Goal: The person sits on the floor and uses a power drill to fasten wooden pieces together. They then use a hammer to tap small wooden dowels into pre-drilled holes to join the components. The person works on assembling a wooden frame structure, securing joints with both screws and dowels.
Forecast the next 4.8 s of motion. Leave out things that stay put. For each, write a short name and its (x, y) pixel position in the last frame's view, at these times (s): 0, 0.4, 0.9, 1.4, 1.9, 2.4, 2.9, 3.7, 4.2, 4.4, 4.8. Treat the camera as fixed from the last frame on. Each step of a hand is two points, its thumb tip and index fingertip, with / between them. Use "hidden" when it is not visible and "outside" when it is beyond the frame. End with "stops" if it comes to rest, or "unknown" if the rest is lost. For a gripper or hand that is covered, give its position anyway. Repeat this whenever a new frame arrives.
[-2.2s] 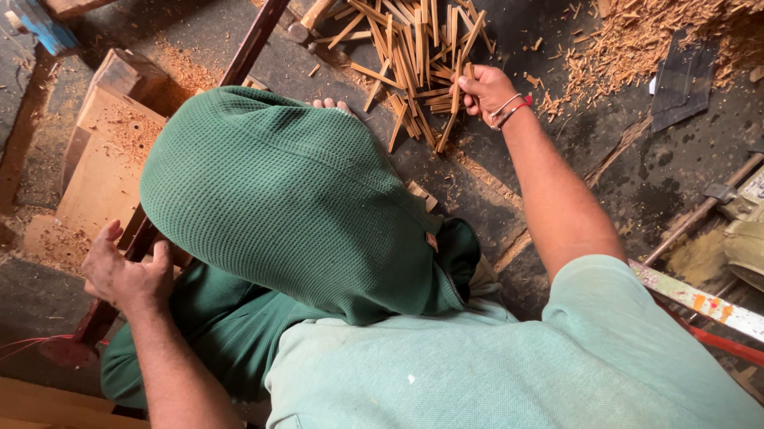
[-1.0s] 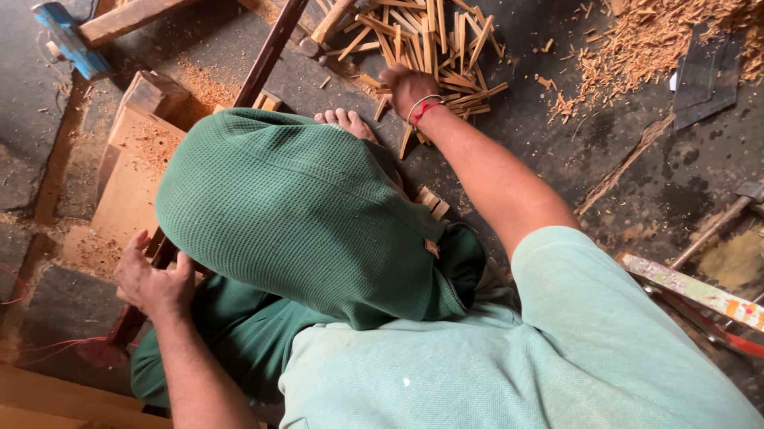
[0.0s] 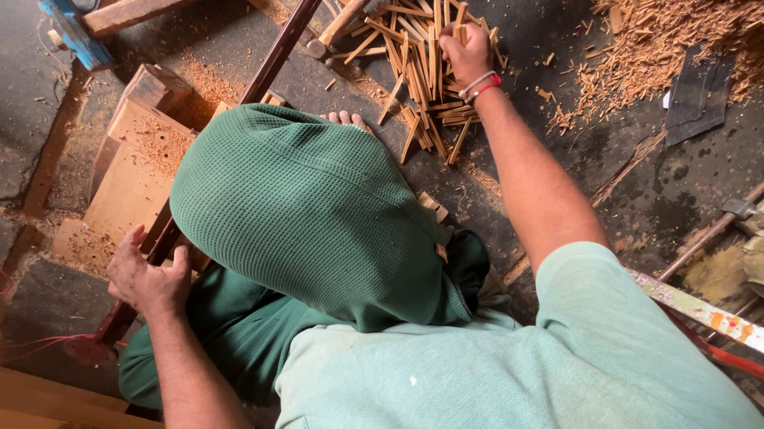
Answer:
bunch of thin wooden dowels: hidden (439, 65) (456, 68) outside (270, 121) (296, 134) (260, 111) (154, 71) (102, 161) (101, 145) (126, 157)
left hand: (181, 252)/(143, 232) (180, 255)/(144, 234) (183, 249)/(144, 228) (197, 212)/(160, 206) (170, 151)/(191, 122) (226, 131)/(246, 111) (132, 126)/(166, 115) (95, 147)/(121, 135) (59, 166)/(73, 151) (73, 155)/(89, 131) (133, 125)/(136, 127)
right hand: (439, 33)/(439, 31) (408, 93)/(427, 88) (436, 73)/(437, 74) (468, 3)/outside (270, 149)/(274, 143) (290, 156)/(288, 154) (237, 128)/(242, 130) (160, 81)/(157, 80) (95, 144)/(83, 142) (133, 159)/(128, 146) (191, 76)/(190, 63)

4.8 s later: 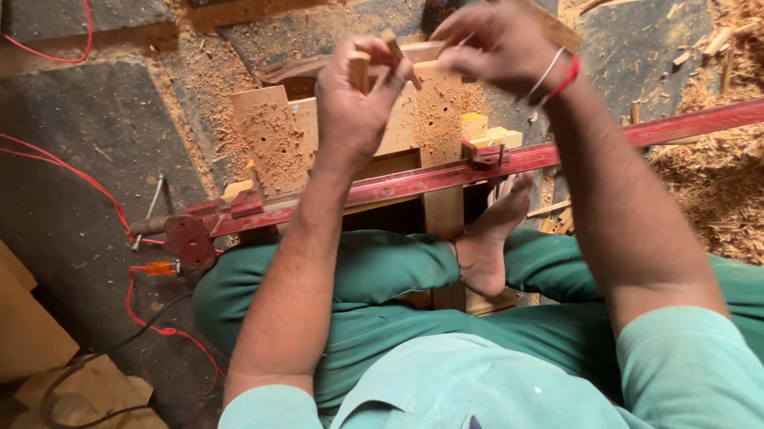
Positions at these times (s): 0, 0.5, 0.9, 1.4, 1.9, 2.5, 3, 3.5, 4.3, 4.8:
blue-headed hammer with wooden handle: (552, 26) (566, 68) (577, 100) (477, 155) (487, 160) (469, 138) (640, 207) outside (582, 114) (543, 48)
bunch of thin wooden dowels: (359, 72) (406, 108) (389, 103) (370, 97) (352, 92) (353, 84) (352, 84) (354, 85) (361, 100) (359, 111)
thin wooden dowel: (398, 57) (439, 97) (443, 106) (439, 122) (435, 138) stops
left hand: (410, 63)/(395, 60) (427, 112)/(427, 100) (435, 95)/(429, 90) (420, 98)/(420, 81) (357, 97)/(346, 93) (353, 90)/(348, 86) (352, 87)/(350, 83) (350, 83)/(353, 81) (359, 103)/(352, 100) (355, 117)/(348, 113)
right hand: (448, 57)/(452, 45) (530, 40)/(537, 34) (546, 172)/(553, 172) (476, 213)/(488, 197) (483, 199)/(497, 176) (482, 181)/(497, 164) (514, 209)/(524, 194) (550, 239)/(563, 225) (587, 137)/(611, 108) (559, 89)/(574, 70)

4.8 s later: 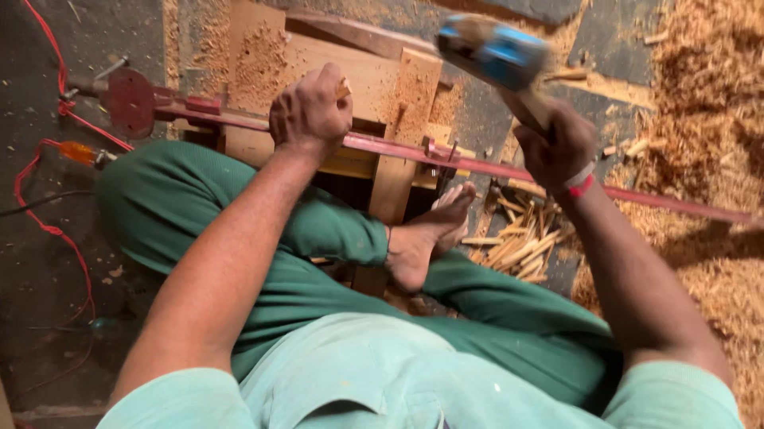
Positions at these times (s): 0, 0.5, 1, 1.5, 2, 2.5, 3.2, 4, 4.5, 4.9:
blue-headed hammer with wooden handle: (509, 76) (463, 75) (489, 70) (473, 121) (667, 115) (542, 42) (703, 170) (458, 95) (462, 116) (681, 213)
right hand: (514, 129)/(529, 118) (484, 121)/(509, 121) (492, 145)/(504, 130) (493, 157)/(504, 142) (560, 145)/(557, 142) (520, 110)/(528, 98) (574, 147)/(578, 122) (483, 120)/(499, 113) (484, 142)/(505, 132) (538, 171)/(541, 142)

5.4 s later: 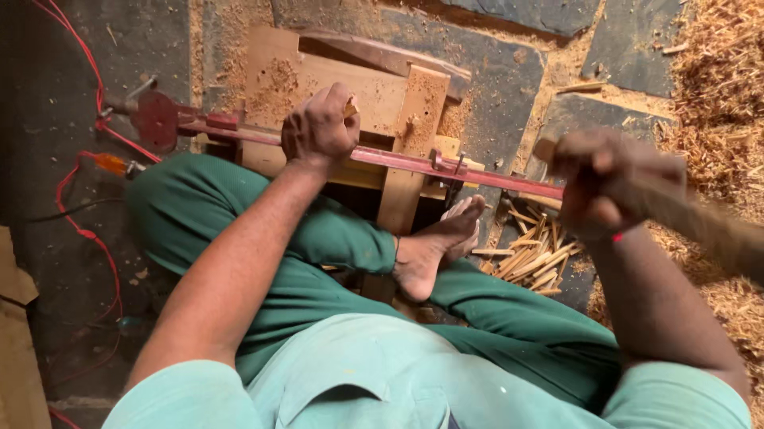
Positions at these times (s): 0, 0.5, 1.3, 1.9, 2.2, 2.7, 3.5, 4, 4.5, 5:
blue-headed hammer with wooden handle: (692, 220) (686, 162) (463, 123) (690, 105) (462, 122) (578, 182) (553, 181) (555, 179) (545, 176) (552, 170)
bunch of thin wooden dowels: (350, 107) (352, 107) (352, 104) (351, 104) (350, 102) (338, 79) (334, 93) (339, 88) (352, 75) hidden
thin wooden dowel: hidden hidden hidden hidden hidden hidden hidden hidden (384, 93) (415, 94)
left hand: (345, 109)/(343, 102) (347, 106)/(343, 100) (349, 106)/(344, 98) (343, 102)/(343, 99) (348, 102)/(345, 96) (347, 81)/(338, 72) (334, 45)/(358, 67) (354, 56)/(357, 54) (389, 77)/(380, 72) (425, 90)/(413, 88)
right hand: (574, 201)/(570, 166) (565, 161)/(572, 140) (481, 144)/(500, 131) (567, 143)/(563, 124) (487, 146)/(508, 133) (596, 232)/(617, 227) (578, 230)/(590, 233) (581, 232)/(593, 238) (572, 231)/(597, 228) (567, 224)/(590, 219)

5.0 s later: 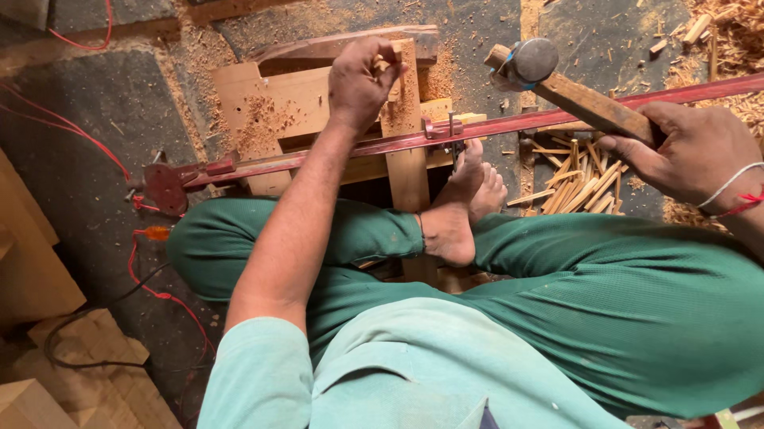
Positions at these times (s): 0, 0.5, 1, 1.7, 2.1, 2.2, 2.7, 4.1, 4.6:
blue-headed hammer with wooden handle: (566, 92) (462, 86) (474, 84) (472, 48) (463, 77) (462, 63) (450, 78) (762, 54) (581, 26)
thin wooden dowel: (395, 69) (393, 83) (389, 83) (402, 90) stops
left hand: (405, 60)/(393, 63) (411, 87)/(403, 74) (413, 88)/(405, 77) (397, 92)/(385, 88) (354, 104)/(340, 107) (353, 101)/(339, 104) (351, 98)/(339, 104) (356, 81)/(347, 91) (355, 80)/(344, 86)
right hand: (599, 145)/(627, 130) (511, 113)/(535, 103) (513, 113)/(536, 103) (524, 99)/(532, 87) (504, 115)/(520, 102) (507, 106)/(524, 94) (487, 126)/(500, 118) (546, 137)/(545, 130) (533, 123)/(531, 114)

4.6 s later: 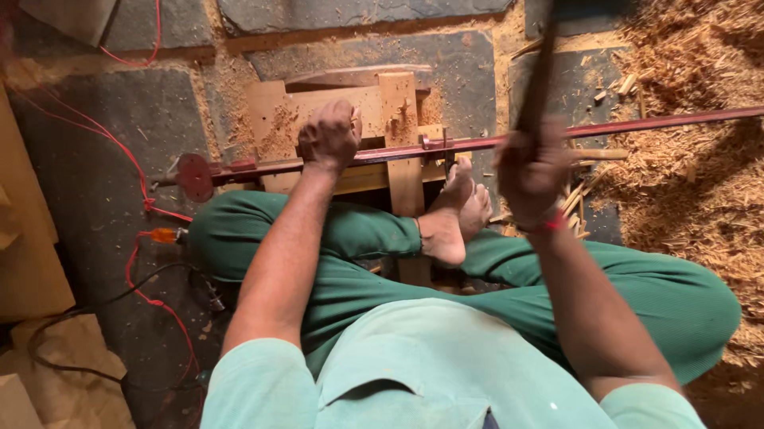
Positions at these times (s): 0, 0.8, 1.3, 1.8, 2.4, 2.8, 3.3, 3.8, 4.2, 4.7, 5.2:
blue-headed hammer with wooden handle: (543, 66) (530, 93) (686, 146) (679, 97) (592, 61) (429, 76) (428, 81) (419, 92) (417, 115) (398, 134) (398, 134)
left hand: (358, 110)/(348, 114) (360, 108)/(351, 114) (358, 108)/(352, 118) (361, 106)/(353, 112) (357, 107)/(350, 112) (358, 103)/(348, 107) (342, 98)/(331, 107) (338, 103)/(326, 108) (346, 113)/(334, 118) (218, 30)/(220, 46) (274, 60)/(268, 73)
right hand: (512, 139)/(509, 134) (475, 164)/(485, 144) (613, 139)/(595, 132) (627, 135)/(633, 98) (538, 126)/(544, 111) (468, 150)/(478, 139) (470, 125)/(489, 113) (489, 120)/(494, 101) (463, 161)/(467, 138) (443, 117)/(437, 85) (437, 109)/(440, 87)

